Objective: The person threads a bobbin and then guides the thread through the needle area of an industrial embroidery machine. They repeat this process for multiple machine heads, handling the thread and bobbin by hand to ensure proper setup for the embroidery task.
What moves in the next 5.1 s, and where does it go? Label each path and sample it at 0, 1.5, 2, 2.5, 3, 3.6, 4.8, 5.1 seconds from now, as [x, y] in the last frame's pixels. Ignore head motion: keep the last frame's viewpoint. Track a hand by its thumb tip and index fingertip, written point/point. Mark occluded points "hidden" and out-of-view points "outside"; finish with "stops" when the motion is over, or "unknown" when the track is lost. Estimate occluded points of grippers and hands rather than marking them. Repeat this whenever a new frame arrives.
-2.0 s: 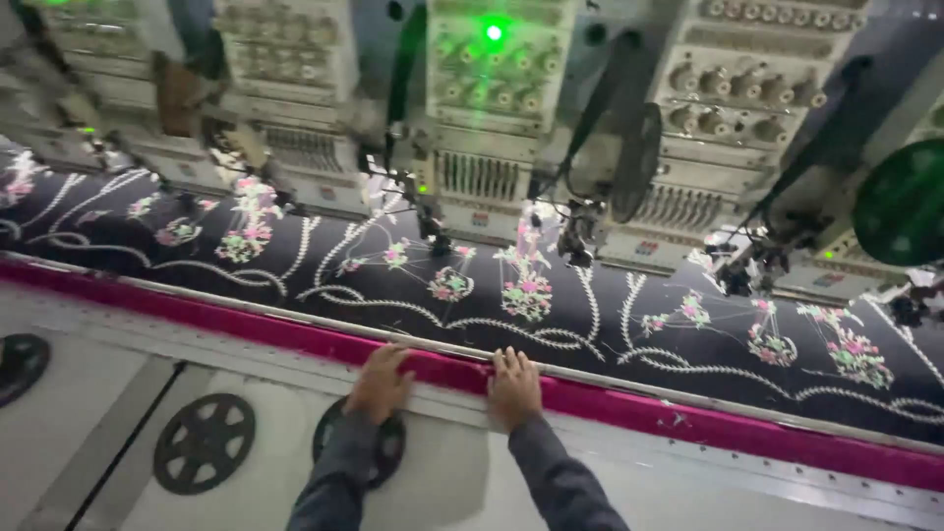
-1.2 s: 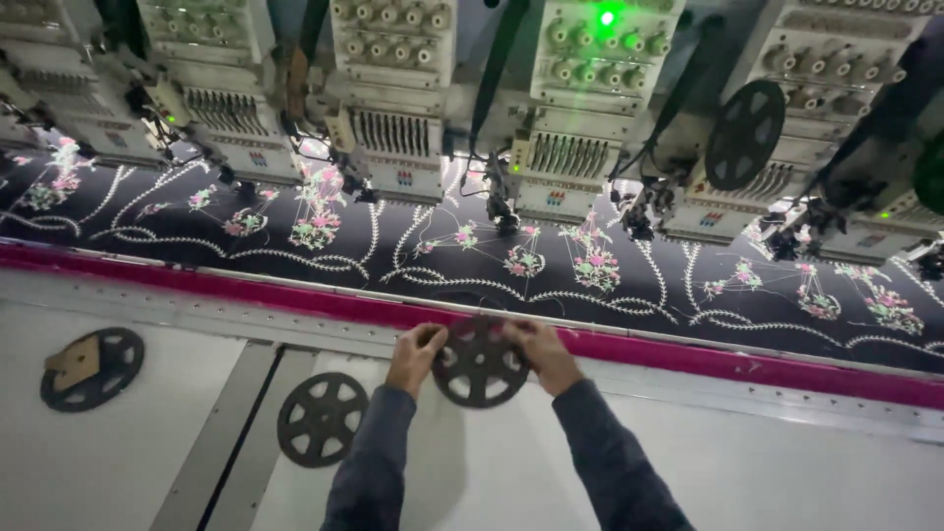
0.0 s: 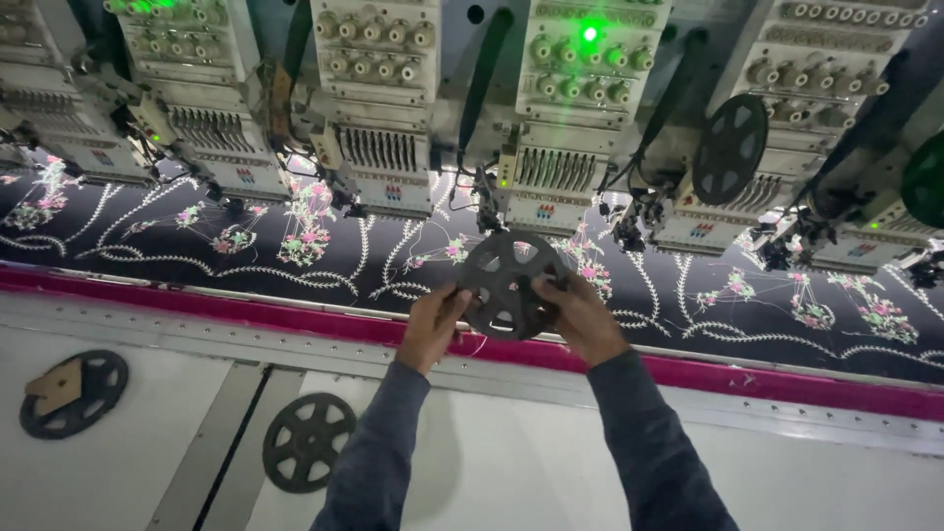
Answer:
black spoked plastic reel: [512, 286] [532, 216] [513, 226] [474, 233] [450, 153] [469, 123] [492, 124] [498, 124]
left hand: [474, 297]/[477, 301] [464, 305]/[474, 301] [473, 293]/[485, 285] [462, 235]/[465, 242] [441, 158]/[430, 150] [471, 121]/[459, 120] [481, 131]/[485, 116] [480, 126]/[484, 114]
right hand: [528, 281]/[530, 263] [547, 226]/[539, 216] [519, 235]/[508, 225] [504, 238]/[503, 224] [502, 122]/[502, 115] [497, 121]/[493, 119] [493, 99]/[505, 68] [507, 100]/[492, 79]

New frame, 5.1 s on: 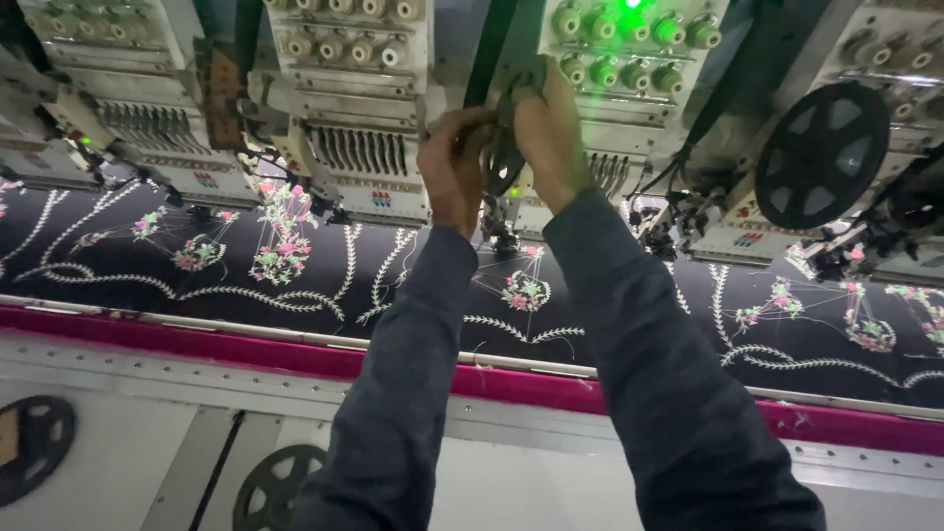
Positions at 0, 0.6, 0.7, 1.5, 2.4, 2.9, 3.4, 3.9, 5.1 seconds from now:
left hand: [488, 130]/[493, 116] [505, 132]/[506, 123] [510, 133]/[501, 119] [485, 301]/[495, 305] [490, 281]/[499, 278] [491, 269]/[500, 270] [488, 271]/[492, 267] [494, 287]/[498, 278] [468, 279]/[469, 271]
right hand: [524, 97]/[504, 68] [537, 81]/[530, 42] [535, 97]/[537, 45] [544, 187]/[493, 150] [531, 136]/[508, 44] [560, 189]/[568, 160] [473, 296]/[475, 290] [487, 303]/[482, 294] [478, 228]/[492, 236]

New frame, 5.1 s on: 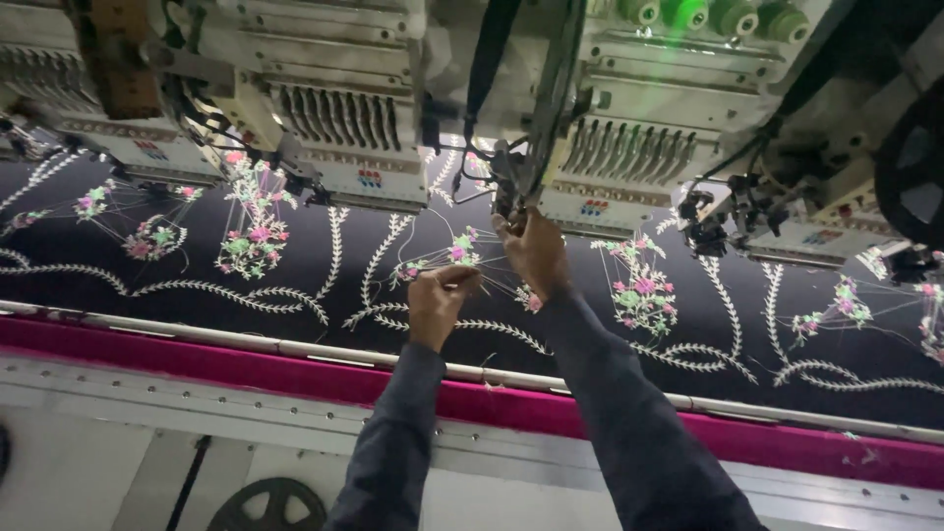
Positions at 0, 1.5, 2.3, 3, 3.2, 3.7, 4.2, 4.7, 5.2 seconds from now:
left hand: [476, 277]/[477, 268] [468, 234]/[465, 230] [478, 212]/[475, 209] [479, 211]/[476, 209] [479, 213]/[479, 212] [482, 213]/[482, 214] [484, 216]/[482, 217] [487, 217]/[484, 215] [492, 220]/[488, 217]
right hand: [489, 215]/[506, 224] [515, 275]/[515, 279] [509, 272]/[511, 276] [508, 270]/[511, 274] [508, 272]/[509, 276] [508, 273]/[510, 276] [509, 273]/[510, 275] [509, 269]/[510, 273] [491, 225]/[489, 234]

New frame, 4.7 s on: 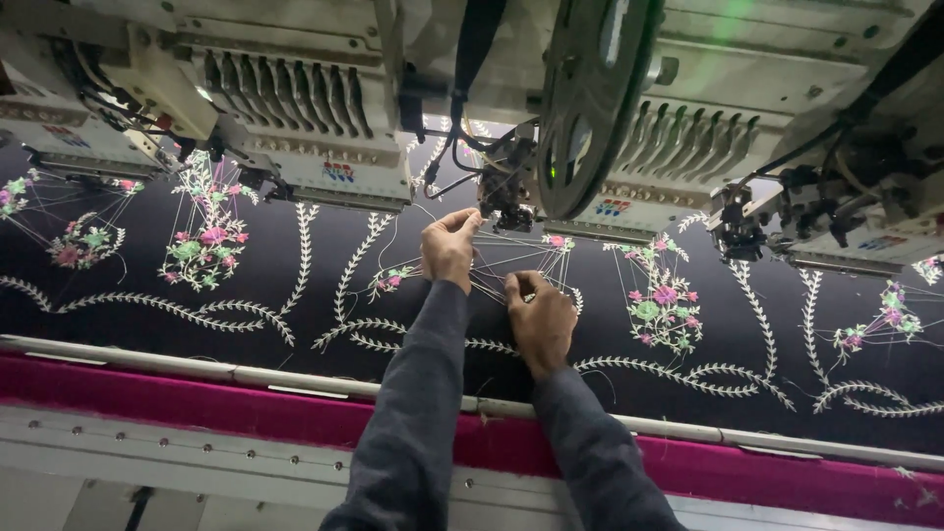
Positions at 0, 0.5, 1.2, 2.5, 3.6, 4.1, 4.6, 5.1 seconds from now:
left hand: [481, 215]/[478, 212] [488, 218]/[483, 214] [488, 217]/[482, 213] [493, 222]/[486, 211] [498, 223]/[490, 216] [496, 224]/[488, 215] [496, 227]/[488, 215] [479, 239]/[469, 228]
right hand: [508, 278]/[509, 280] [486, 225]/[484, 234] [485, 223]/[489, 233] [482, 219]/[489, 232] [492, 240]/[496, 237] [500, 253]/[515, 221] [493, 259]/[505, 217] [493, 261]/[514, 224]

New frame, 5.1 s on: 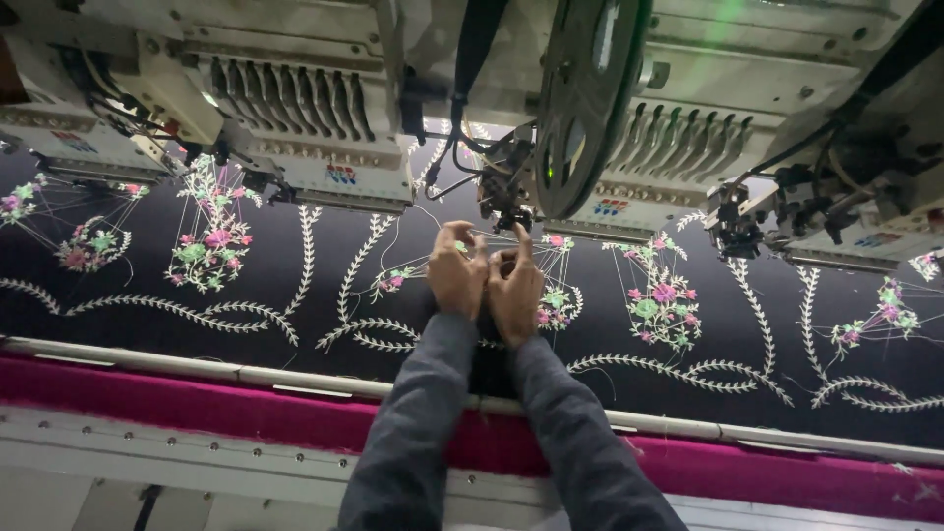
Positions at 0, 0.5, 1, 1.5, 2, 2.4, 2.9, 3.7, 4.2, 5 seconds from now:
left hand: [480, 238]/[471, 228] [506, 251]/[508, 233] [504, 250]/[509, 233] [502, 251]/[507, 230] [506, 250]/[510, 234] [507, 253]/[514, 234] [508, 253]/[515, 235] [503, 253]/[509, 225] [499, 246]/[510, 237] [506, 274]/[513, 267]
right hand: [494, 260]/[515, 223] [498, 251]/[518, 219] [500, 253]/[516, 218] [498, 255]/[510, 219] [501, 255]/[516, 218] [501, 255]/[519, 216] [501, 257]/[519, 218] [505, 261]/[528, 223] [526, 266]/[533, 244] [552, 218]/[557, 205]

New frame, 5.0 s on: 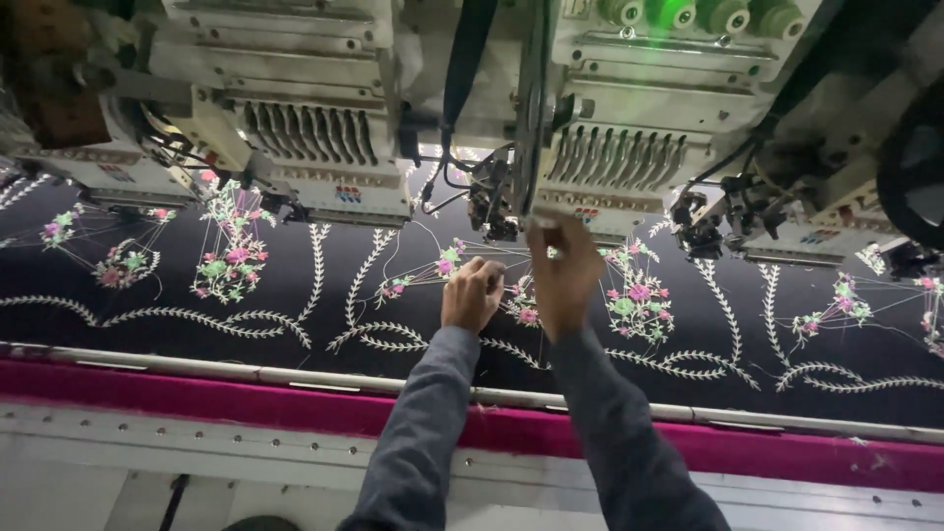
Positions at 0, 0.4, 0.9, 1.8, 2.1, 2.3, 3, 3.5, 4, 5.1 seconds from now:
black spoked plastic reel: [261, 525] [261, 525] [261, 525] [261, 525] [261, 525] [261, 525] [261, 525] [261, 525] [261, 525] [348, 384]
left hand: [497, 280]/[503, 273] [498, 282]/[502, 276] [499, 284]/[503, 278] [511, 290]/[506, 286] [514, 293]/[509, 289] [515, 300]/[511, 298] [511, 305]/[505, 294] [481, 356]/[487, 343] [335, 454]/[355, 431] [268, 511]/[284, 483]
right hand: [530, 223]/[534, 212] [537, 181]/[551, 164] [534, 186]/[548, 166] [531, 188]/[547, 170] [528, 181]/[549, 169] [533, 181]/[552, 168] [538, 212]/[552, 184] [491, 356]/[488, 345] outside [348, 465]/[350, 448]

